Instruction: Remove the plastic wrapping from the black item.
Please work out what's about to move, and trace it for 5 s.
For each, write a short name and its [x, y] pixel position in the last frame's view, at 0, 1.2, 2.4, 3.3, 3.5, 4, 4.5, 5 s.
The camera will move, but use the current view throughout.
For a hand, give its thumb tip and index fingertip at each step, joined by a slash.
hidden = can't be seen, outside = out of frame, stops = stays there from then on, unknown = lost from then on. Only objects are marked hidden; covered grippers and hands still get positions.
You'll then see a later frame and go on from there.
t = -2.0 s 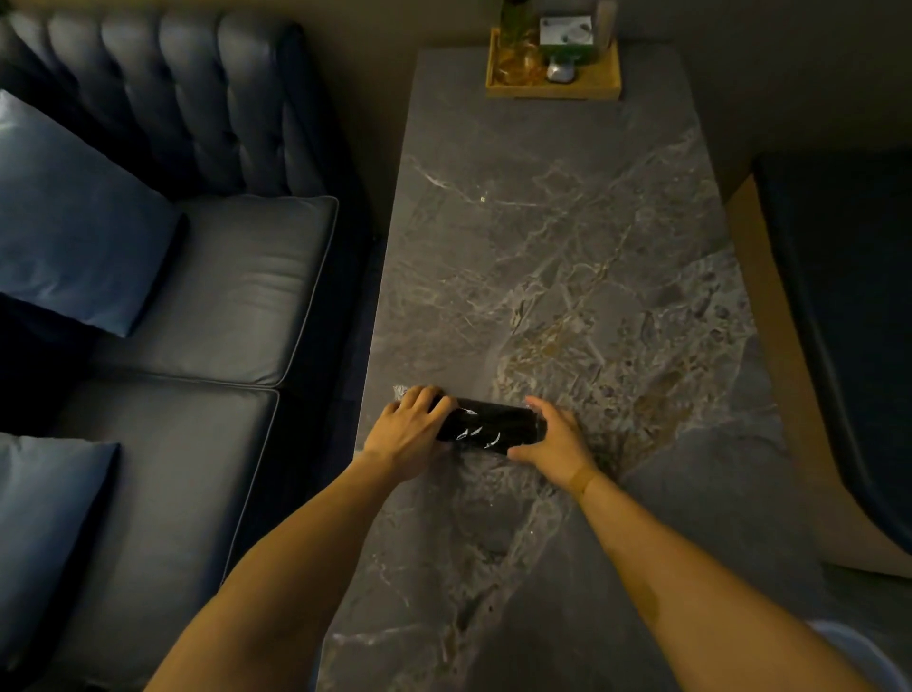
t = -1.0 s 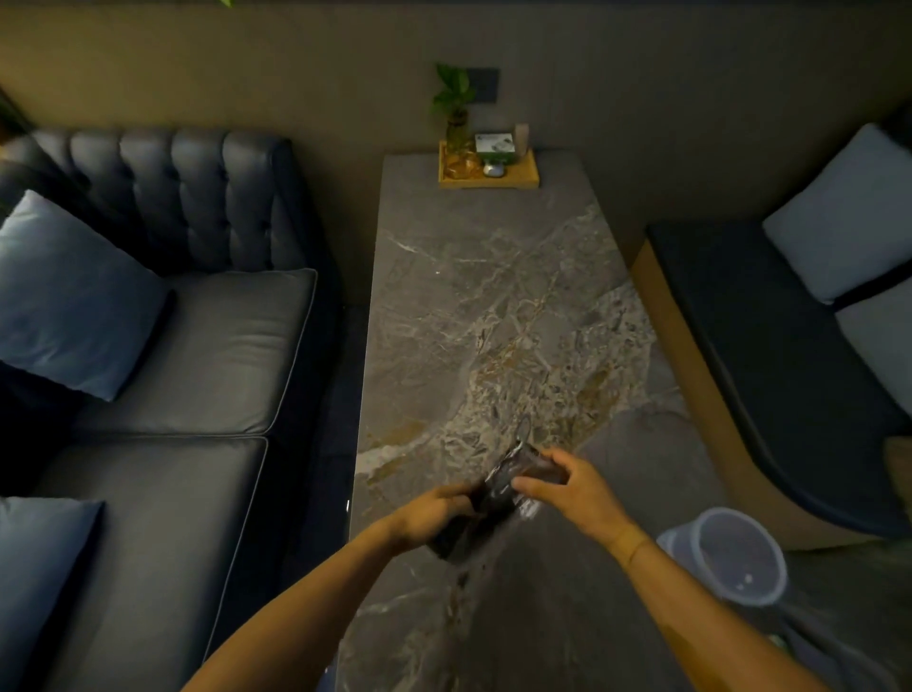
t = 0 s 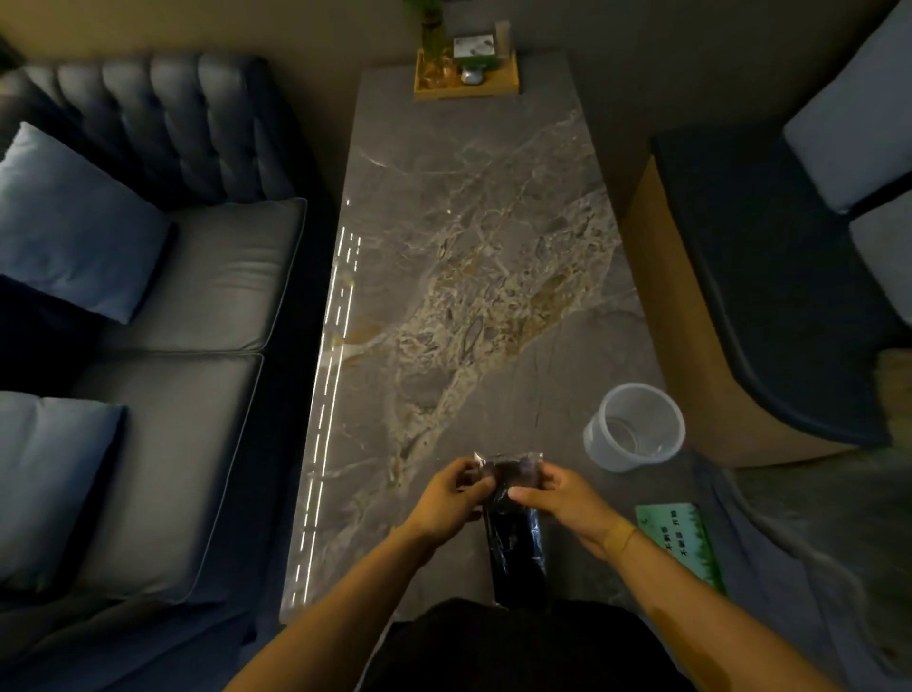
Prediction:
bundle of black straws: [514, 534] [521, 540] [517, 543] [510, 525] [507, 523] [517, 520] [460, 494] [448, 535]
clear plastic wrapping: [513, 525] [521, 514] [520, 518] [520, 494] [521, 495] [519, 510] [465, 483] [446, 518]
left hand: [492, 481]/[491, 468] [502, 426]/[500, 424] [499, 452]/[494, 442] [465, 423]/[465, 423] [466, 414]/[468, 415] [475, 403]/[455, 367] [507, 540]/[455, 427] [454, 440]/[469, 433]
right hand: [510, 495]/[505, 470] [511, 477]/[501, 475] [490, 469]/[505, 433] [563, 437]/[563, 447] [566, 440]/[564, 438] [515, 437]/[534, 429] [458, 436]/[469, 399] [458, 437]/[463, 431]

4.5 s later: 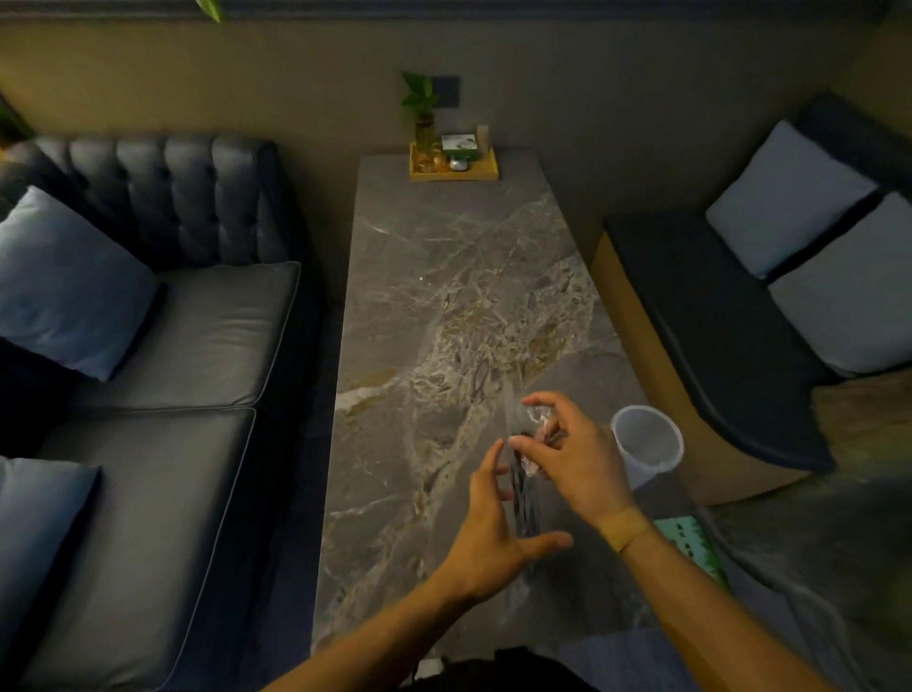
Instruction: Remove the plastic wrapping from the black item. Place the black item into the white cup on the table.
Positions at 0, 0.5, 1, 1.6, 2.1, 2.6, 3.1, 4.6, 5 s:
bundle of black straws: [522, 488] [521, 526] [515, 530] [511, 491] [501, 478] [497, 478] [517, 472] [518, 416] [544, 412]
clear plastic wrapping: [524, 478] [509, 513] [502, 519] [498, 495] [488, 481] [476, 468] [486, 458] [585, 408] [604, 396]
left hand: [565, 528]/[503, 436] [509, 444]/[521, 437] [513, 469]/[509, 462] [468, 440]/[466, 440] [484, 419]/[482, 423] [462, 411]/[476, 414] [425, 506]/[422, 513] [504, 362]/[502, 354] [545, 339]/[548, 328]
right hand: [514, 438]/[523, 405] [519, 436]/[517, 434] [509, 445]/[502, 457] [553, 436]/[551, 442] [496, 445]/[509, 427] [499, 429]/[503, 424] [532, 411]/[527, 399] [695, 404]/[689, 404] [699, 415]/[693, 413]

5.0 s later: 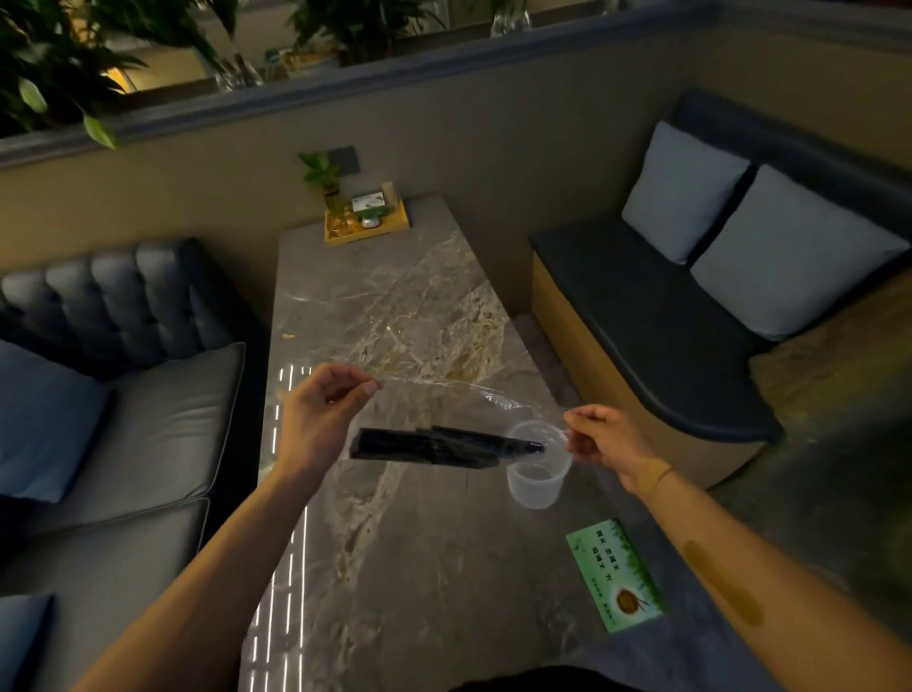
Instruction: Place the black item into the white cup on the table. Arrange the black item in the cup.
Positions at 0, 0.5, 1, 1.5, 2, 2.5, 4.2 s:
bundle of black straws: [442, 447] [467, 440] [511, 437] [527, 449] stops
clear plastic wrapping: [456, 425] [480, 402] [500, 375] [485, 357] [373, 392] [303, 549] [364, 592]
left hand: [374, 386]/[368, 377] [406, 353]/[403, 343] [463, 299]/[458, 291] [437, 276]/[433, 266] [237, 363]/[227, 359] [221, 556]/[218, 555] [437, 527]/[433, 497]
right hand: [566, 421]/[562, 421] [576, 424]/[572, 424] [578, 427]/[577, 429] [570, 414]/[571, 418] [492, 379]/[489, 384] [412, 502]/[422, 463] [576, 517]/[587, 502]

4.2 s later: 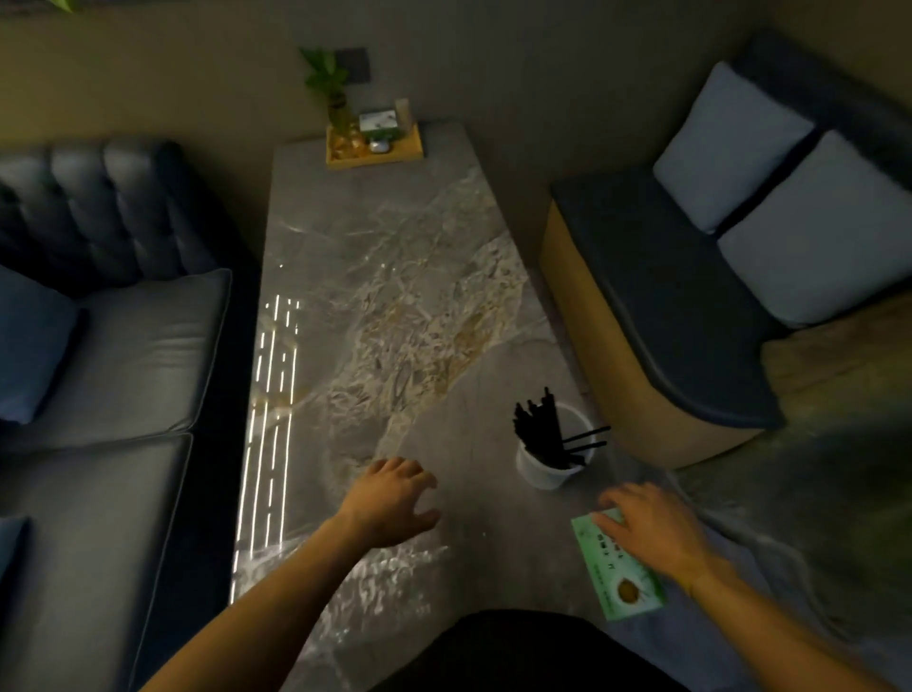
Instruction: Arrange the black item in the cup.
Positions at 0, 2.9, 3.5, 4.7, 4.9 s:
bundle of black straws: [543, 434] [571, 431] [547, 428] stops
left hand: [445, 507]/[441, 472] [600, 423]/[590, 397] [561, 415]/[548, 400] [554, 450]/[515, 388] [523, 485]/[488, 428]
right hand: [594, 510]/[603, 492] [560, 439]/[558, 398] [541, 445]/[548, 409] [544, 460]/[559, 395] [576, 464]/[588, 407]

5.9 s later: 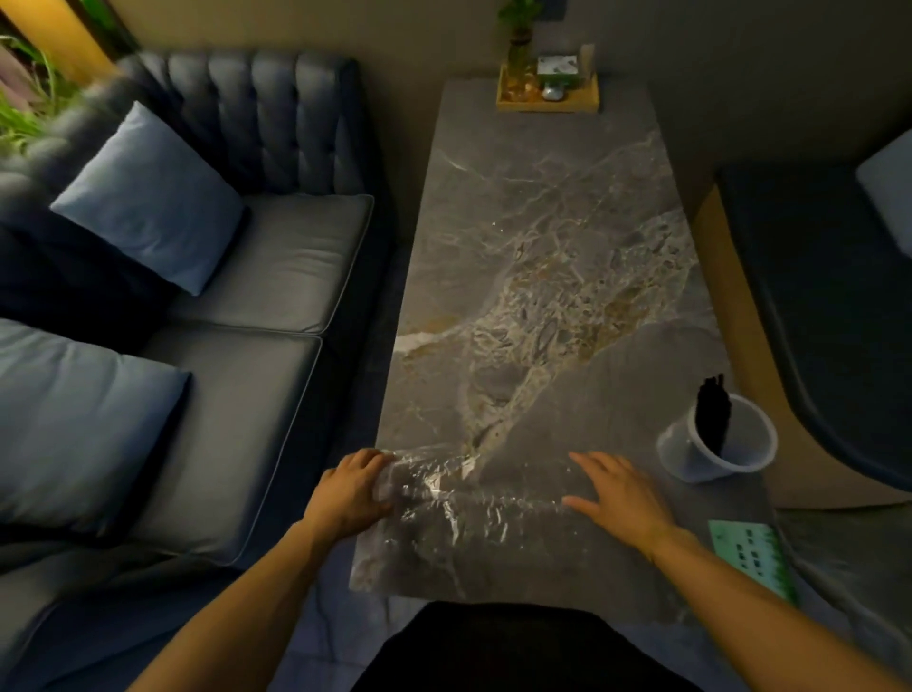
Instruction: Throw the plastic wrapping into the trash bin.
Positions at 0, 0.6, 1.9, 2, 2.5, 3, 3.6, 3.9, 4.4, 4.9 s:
clear plastic wrapping: [470, 499] [458, 509] [689, 604] [771, 690] outside outside outside outside hidden hidden
left hand: [399, 503]/[393, 455] [407, 493]/[405, 452] [595, 484]/[594, 490] [664, 529]/[667, 538] outside outside outside outside outside unknown
right hand: [566, 497]/[574, 449] [547, 512]/[556, 489] outside outside outside outside outside unknown

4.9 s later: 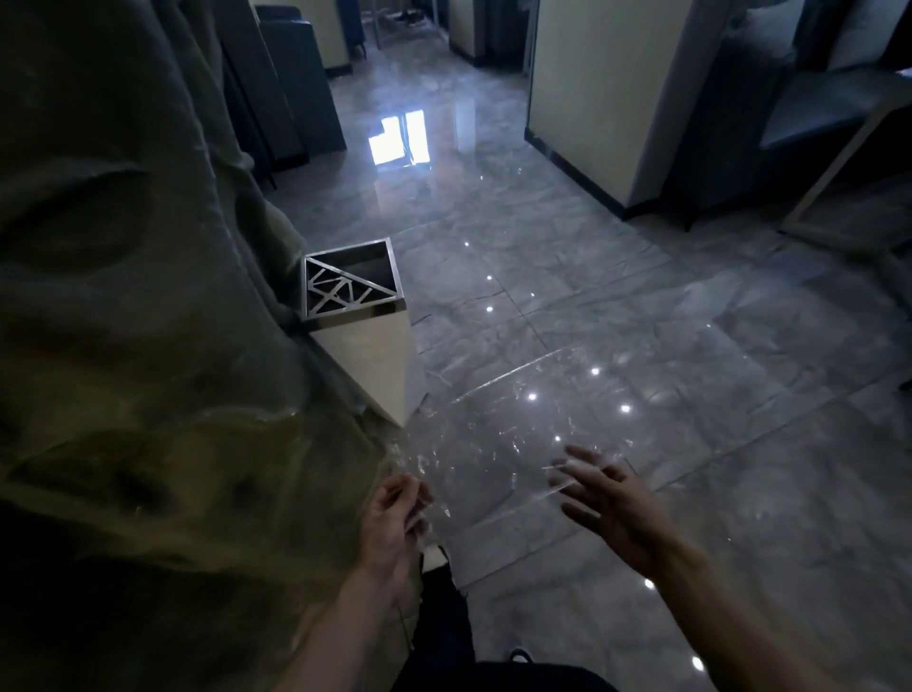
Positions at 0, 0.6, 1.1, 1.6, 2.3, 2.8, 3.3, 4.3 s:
clear plastic wrapping: [499, 442] [468, 285] [473, 272] [511, 209] [396, 183] [358, 200] [374, 220] [402, 244]
left hand: [420, 481]/[420, 477] [408, 344]/[408, 339] [450, 274]/[450, 272] [480, 217]/[480, 213] [377, 196]/[375, 193] [357, 217]/[354, 213] [381, 247]/[380, 245] [392, 262]/[388, 263]
right hand: [563, 466]/[559, 444] [484, 318]/[480, 314] [510, 282]/[503, 279] [542, 205]/[540, 204] [413, 163]/[413, 158] [361, 179]/[361, 180] [369, 198]/[362, 202] [383, 235]/[379, 246]

